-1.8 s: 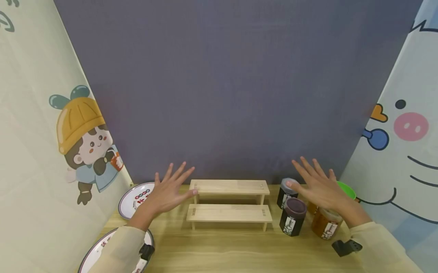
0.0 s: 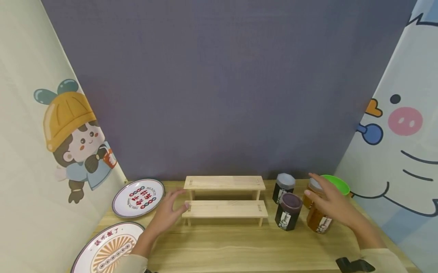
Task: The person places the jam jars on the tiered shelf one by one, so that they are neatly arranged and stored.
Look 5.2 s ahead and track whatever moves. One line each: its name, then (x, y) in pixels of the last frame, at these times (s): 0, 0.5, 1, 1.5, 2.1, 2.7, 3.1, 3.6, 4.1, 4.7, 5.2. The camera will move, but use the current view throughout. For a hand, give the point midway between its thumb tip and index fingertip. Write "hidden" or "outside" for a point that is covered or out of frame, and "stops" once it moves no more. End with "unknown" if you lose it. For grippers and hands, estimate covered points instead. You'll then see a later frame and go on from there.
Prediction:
amber jam jar with yellowish top: (320, 218) (320, 218) (320, 218) (322, 212) (322, 213) (324, 214) (330, 206) (322, 187) (296, 175) (266, 172) (242, 171)
left hand: (188, 200) (190, 204) (190, 207) (190, 207) (188, 209) stops
right hand: (311, 183) (325, 193) (331, 201) (330, 206) (330, 207) (332, 207) (340, 197) (333, 179) (304, 167) (269, 162) (243, 161)

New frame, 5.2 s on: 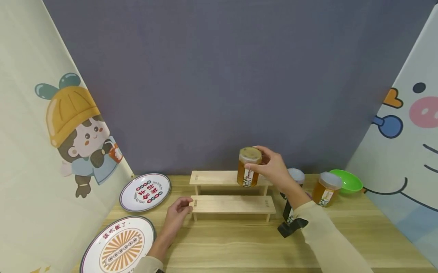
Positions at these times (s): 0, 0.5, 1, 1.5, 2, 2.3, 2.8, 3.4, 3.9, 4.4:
amber jam jar with yellowish top: (249, 167) (226, 163) (210, 164) (205, 166) stops
right hand: (250, 157) (226, 153) (208, 154) (204, 156) (206, 156) (206, 156) (224, 155) (264, 161) (296, 177) (307, 190)

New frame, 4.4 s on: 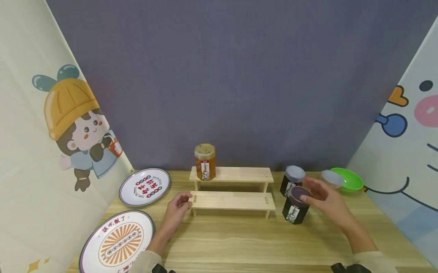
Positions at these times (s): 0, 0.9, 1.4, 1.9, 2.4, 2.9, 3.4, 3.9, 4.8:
dark jam jar with purple top: (296, 205) (297, 205) (297, 205) (297, 204) (297, 204) (298, 191) (286, 177) (271, 168) (250, 162)
right hand: (308, 189) (302, 197) (301, 198) (301, 198) (303, 197) (304, 183) (290, 168) (275, 158) (252, 153)

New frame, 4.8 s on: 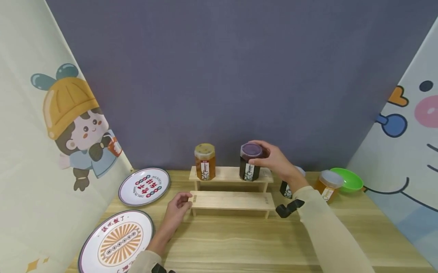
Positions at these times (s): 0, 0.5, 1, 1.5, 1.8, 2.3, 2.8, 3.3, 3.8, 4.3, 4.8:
right hand: (252, 153) (247, 154) (248, 153) (248, 153) (251, 153) (277, 157) (312, 166) (337, 167) (340, 174) (335, 177) (336, 180)

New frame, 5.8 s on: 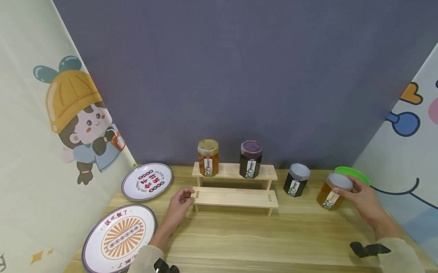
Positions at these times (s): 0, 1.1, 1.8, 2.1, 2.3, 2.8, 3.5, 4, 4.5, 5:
orange jam jar with pale lid: (334, 191) (316, 185) (271, 192) (255, 195) (244, 193) (227, 190) (211, 188) (211, 189) (209, 187) (208, 186)
right hand: (344, 183) (325, 175) (275, 182) (257, 185) (246, 184) (228, 180) (212, 179) stops

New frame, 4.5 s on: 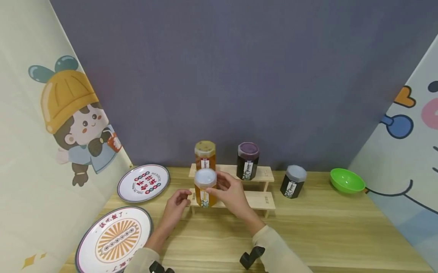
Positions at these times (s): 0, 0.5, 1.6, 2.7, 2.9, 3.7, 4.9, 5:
right hand: (212, 182) (211, 181) (280, 152) (306, 169) (303, 171) (301, 173) (304, 169) (302, 169)

